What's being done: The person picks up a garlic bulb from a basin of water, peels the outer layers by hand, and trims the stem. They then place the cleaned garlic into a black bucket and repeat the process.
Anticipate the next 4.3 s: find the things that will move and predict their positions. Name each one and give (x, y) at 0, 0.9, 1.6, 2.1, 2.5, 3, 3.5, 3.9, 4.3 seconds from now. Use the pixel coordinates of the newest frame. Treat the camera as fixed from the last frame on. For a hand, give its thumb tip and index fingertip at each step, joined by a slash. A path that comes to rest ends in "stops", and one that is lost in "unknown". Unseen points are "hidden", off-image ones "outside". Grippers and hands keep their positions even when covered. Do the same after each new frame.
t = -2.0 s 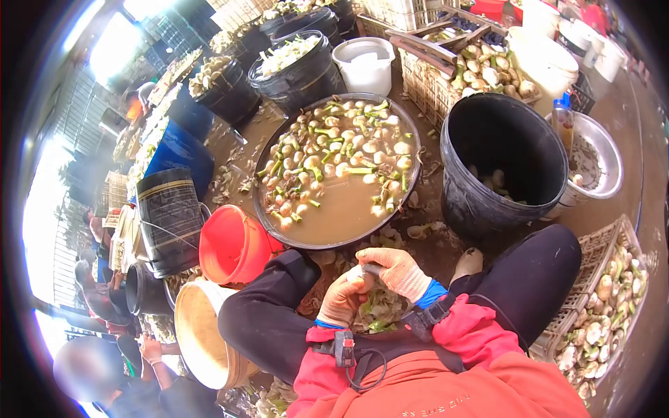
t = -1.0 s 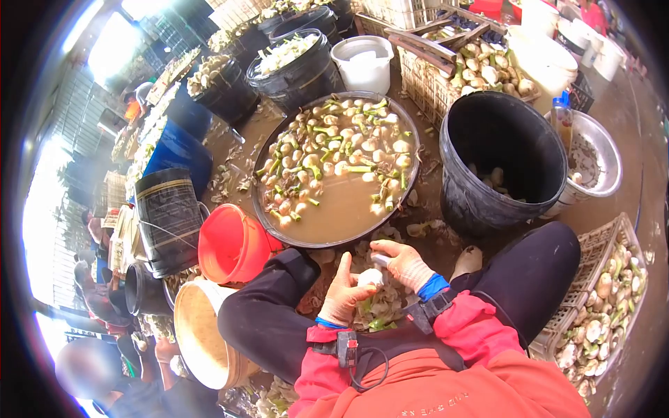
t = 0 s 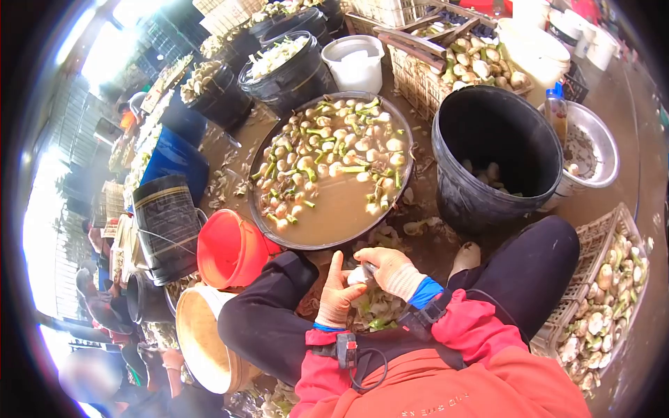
small knife: (369, 268) (364, 260) (369, 249) (364, 271) (356, 275) (359, 262) (356, 260) (358, 258) (361, 257)
white garlic bulb: (359, 276) (346, 263) (343, 264) (322, 266) (209, 236) hidden hidden hidden hidden
left hand: (364, 289)/(339, 254) (356, 275)/(335, 266) (335, 278)/(337, 255) (307, 264)/(318, 261) (196, 249)/(210, 231) (292, 223)/(287, 215) (315, 209)/(307, 194) (395, 197)/(382, 174) (334, 231)/(332, 208)
right hand: (371, 267)/(359, 255) (364, 261)/(357, 246) (381, 253)/(371, 242) (363, 271)/(358, 265) (354, 277)/(352, 270) (363, 267)/(358, 271) (361, 265)/(355, 262) (364, 262)/(359, 261) (363, 257)/(361, 252)

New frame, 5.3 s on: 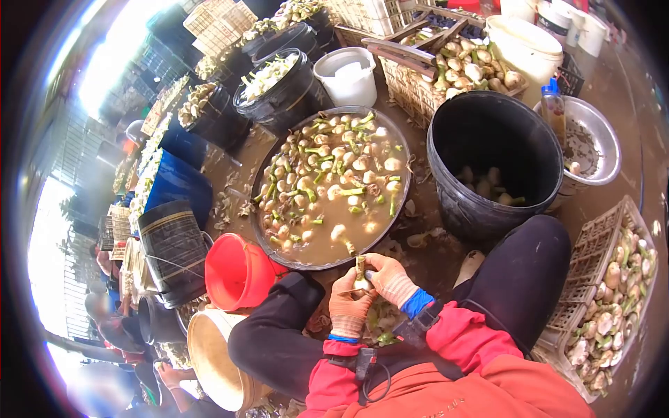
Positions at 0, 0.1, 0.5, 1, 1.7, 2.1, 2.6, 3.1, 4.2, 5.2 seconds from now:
small knife: (370, 275) (370, 274) (365, 276) (366, 274) (362, 282) (367, 279) (377, 269) (400, 243) (260, 326) (378, 264)
garlic bulb with green stem: (362, 284) (362, 284) (345, 284) (352, 282) (343, 280) (345, 288) (357, 293) (346, 277) (226, 308) hidden
left hand: (374, 290)/(353, 269) (372, 289)/(354, 270) (320, 279)/(349, 274) (369, 290)/(337, 267) (337, 279)/(337, 270) (333, 280)/(344, 277) (341, 284)/(358, 277) (334, 284)/(332, 278) (379, 296)/(376, 283) (347, 248)/(350, 238)
right hand: (363, 275)/(356, 262) (364, 275)/(357, 261) (361, 281)/(352, 262) (360, 272)/(359, 262) (360, 284)/(352, 272) (360, 281)/(355, 272) (377, 269)/(370, 259) (394, 241)/(392, 227) (253, 327)/(238, 280) (372, 262)/(371, 261)

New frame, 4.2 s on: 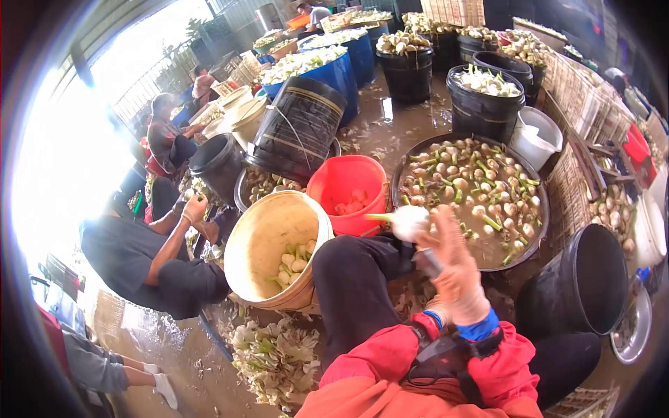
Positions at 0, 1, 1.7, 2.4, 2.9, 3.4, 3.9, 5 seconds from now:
small knife: (430, 262) (484, 287) (489, 290) (485, 290) (488, 289) hidden hidden (484, 296)
garlic bulb with green stem: hidden hidden hidden (497, 259) (475, 284) (477, 298) (472, 296) (474, 292)
left hand: (460, 310)/(461, 299) (462, 257)/(466, 252) (473, 253)/(471, 239) (492, 248)/(486, 262) (475, 298)/(478, 269) (480, 306)/(484, 284) (475, 306)/(479, 283) (473, 279)/(480, 291)
right hand: (424, 258)/(448, 213) (482, 283)/(481, 281) (490, 283)/(489, 280) (487, 287)/(500, 276) (491, 283)/(486, 272) (483, 297)/(487, 281) stops

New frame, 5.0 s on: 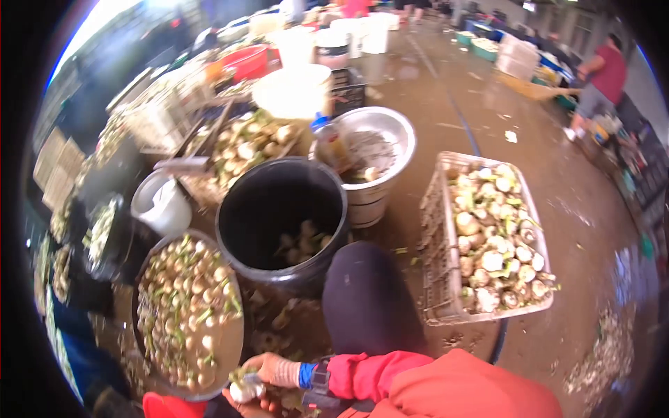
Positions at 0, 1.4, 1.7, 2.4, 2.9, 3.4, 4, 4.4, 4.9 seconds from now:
small knife: (252, 377) (259, 390) (261, 385) (265, 372) (268, 364) (258, 374) (255, 367) (268, 383) (262, 390)
garlic bulb with green stem: (245, 390) (253, 393) (250, 395) (257, 386) (262, 381) (257, 381) (254, 386) (247, 391) (246, 392)
left hand: (231, 389)/(244, 385) (233, 396)/(242, 386) (232, 397)/(242, 388) (251, 384)/(242, 380) (256, 390)/(248, 379) (268, 389)/(260, 382) (261, 398)/(248, 390) (245, 403)/(233, 399) (230, 396)/(233, 390)
right hand: (248, 379)/(239, 374) (260, 391)/(250, 383) (265, 382)/(251, 367) (264, 384)/(258, 377) (272, 373)/(266, 365) (265, 377)/(249, 367) (254, 371)/(244, 363) (266, 382)/(256, 381) (260, 392)/(250, 386)

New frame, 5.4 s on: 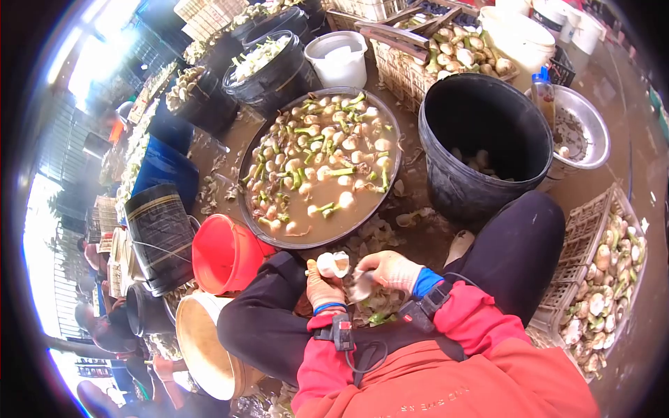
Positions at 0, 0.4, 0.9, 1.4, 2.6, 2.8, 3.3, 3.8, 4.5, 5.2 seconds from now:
small knife: (366, 277) (353, 274) (357, 267) (380, 247) hidden hidden (368, 248) (370, 251) (366, 250) (356, 267)
garlic bulb with green stem: (332, 265) (339, 263) (342, 267) (350, 281) hidden hidden hidden hidden hidden hidden
large garlic bulb with stem: (346, 199) (346, 199) (346, 199) (346, 199) (353, 204) (354, 205) (352, 257) (353, 261) (351, 261) (338, 266)
left hand: (309, 261)/(320, 262) (316, 260)/(331, 254) (324, 257)/(335, 257) (338, 262)/(356, 265) (343, 220)/(343, 212) (355, 206)/(355, 199) (357, 268)/(344, 241) (358, 266)/(331, 240) (342, 261)/(337, 246) (327, 255)/(328, 256)
right hand: (363, 284)/(356, 277) (341, 265)/(341, 244) (350, 267)/(347, 260) (375, 248)/(373, 244) (365, 269)/(359, 260) (358, 268)/(357, 257) (361, 245)/(355, 230) (363, 250)/(357, 235) (360, 249)/(357, 235) (350, 266)/(345, 255)

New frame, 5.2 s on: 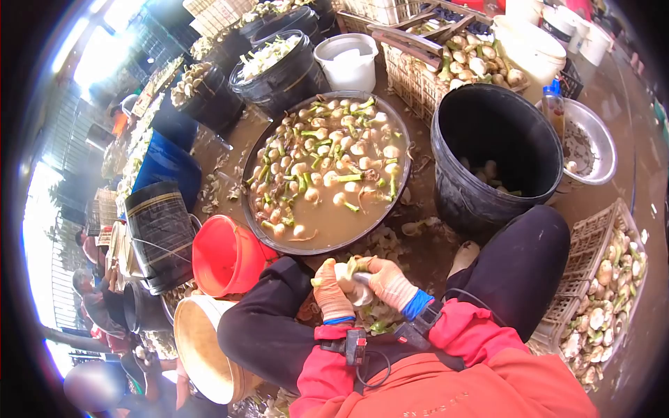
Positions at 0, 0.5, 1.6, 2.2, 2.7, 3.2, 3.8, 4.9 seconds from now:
small knife: (362, 277) hidden (374, 267) (360, 260) (363, 259) (383, 239) (378, 258) (373, 263)
large garlic bulb with stem: (344, 276) (324, 285) (360, 280) hidden hidden hidden hidden hidden
small garlic bulb with green stem: (340, 199) (340, 199) (340, 199) (340, 199) (340, 199) (360, 215) (369, 267) (358, 271)
left hand: (333, 264)/(334, 264) (299, 273)/(315, 267) (375, 290)/(343, 254) (262, 273)/(289, 249) (345, 204)/(341, 200) (366, 220)/(362, 202) (375, 269)/(363, 249) (369, 278)/(331, 250)
right hand: (356, 276)/(351, 264) (404, 237)/(405, 230) (373, 263)/(363, 249) (362, 269)/(361, 271) (362, 262)/(358, 269) (381, 237)/(383, 224) (373, 258)/(369, 243) (366, 263)/(363, 247)

